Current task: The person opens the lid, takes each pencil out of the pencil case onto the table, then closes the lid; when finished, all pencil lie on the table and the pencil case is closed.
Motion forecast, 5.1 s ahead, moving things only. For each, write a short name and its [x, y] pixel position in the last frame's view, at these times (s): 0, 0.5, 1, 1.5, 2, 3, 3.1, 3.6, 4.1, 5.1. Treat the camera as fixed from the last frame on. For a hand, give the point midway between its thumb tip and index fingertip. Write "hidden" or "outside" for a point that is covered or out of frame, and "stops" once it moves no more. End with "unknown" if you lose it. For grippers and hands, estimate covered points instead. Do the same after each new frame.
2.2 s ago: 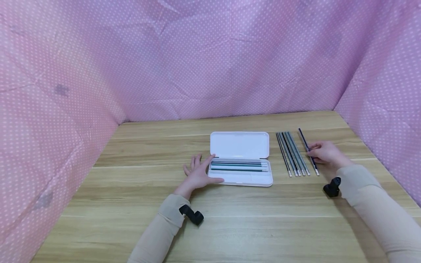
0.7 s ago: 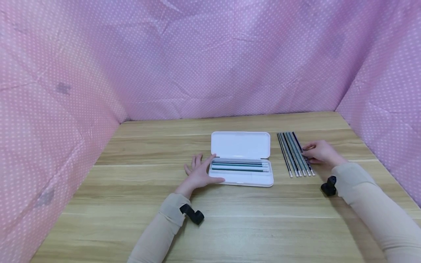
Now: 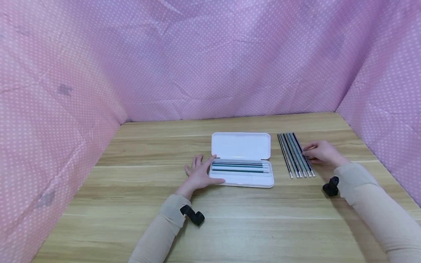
right hand: [304, 153] [297, 152] [280, 156] [263, 163] [248, 167] [240, 169] [240, 170] stops

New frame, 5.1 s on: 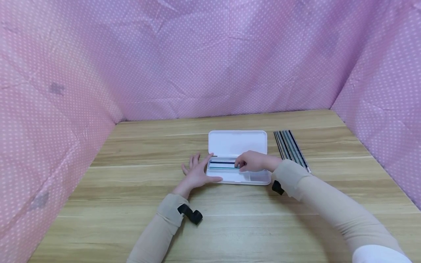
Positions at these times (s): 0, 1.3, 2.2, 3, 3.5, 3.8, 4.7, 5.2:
blue-green pencil: [237, 167] [241, 157] [262, 158] [292, 149] [306, 143] [308, 146] [307, 150] [306, 151]
right hand: [236, 171] [239, 159] [260, 156] [289, 147] [303, 142] [308, 143] [307, 149] [305, 149]

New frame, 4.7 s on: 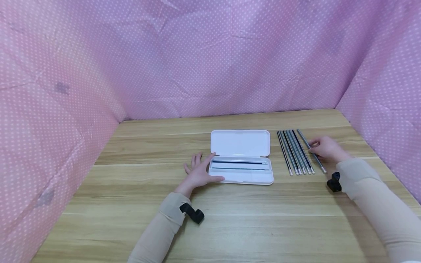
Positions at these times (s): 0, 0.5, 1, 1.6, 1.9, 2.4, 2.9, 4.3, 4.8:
right hand: [311, 149] [309, 149] [308, 149] [306, 149] [307, 147] [295, 143] [273, 145] [239, 170] [238, 171]

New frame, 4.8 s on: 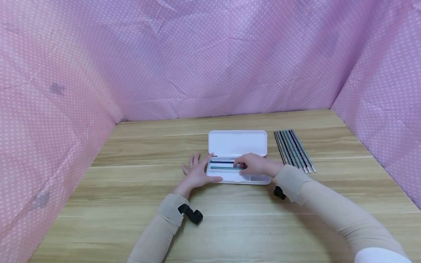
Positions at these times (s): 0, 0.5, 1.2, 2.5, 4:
teal green pencil: [237, 168] [237, 168] [238, 168] [266, 159] [305, 148]
right hand: [236, 172] [235, 171] [236, 172] [264, 159] [303, 148]

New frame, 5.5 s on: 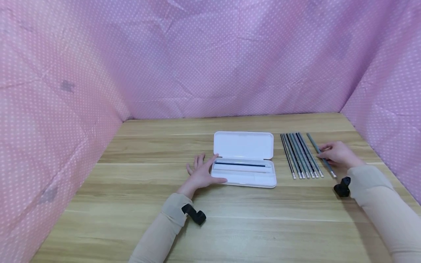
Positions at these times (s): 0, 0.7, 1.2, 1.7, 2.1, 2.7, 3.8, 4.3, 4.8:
right hand: [319, 154] [317, 154] [315, 153] [316, 152] [316, 149] [296, 147] [244, 166] [238, 173] [238, 175]

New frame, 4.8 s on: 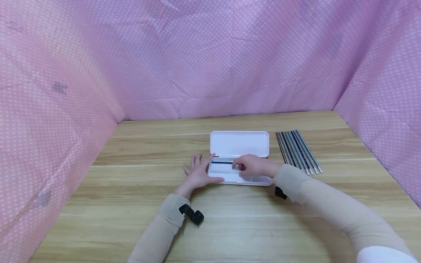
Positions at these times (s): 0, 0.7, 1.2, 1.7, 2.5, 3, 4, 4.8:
pale yellow pencil: [238, 171] [238, 169] [238, 163] [241, 163] [266, 158] [293, 152] [315, 147] [314, 150]
right hand: [235, 173] [235, 172] [235, 166] [238, 165] [263, 158] [288, 146] [312, 145] [312, 147]

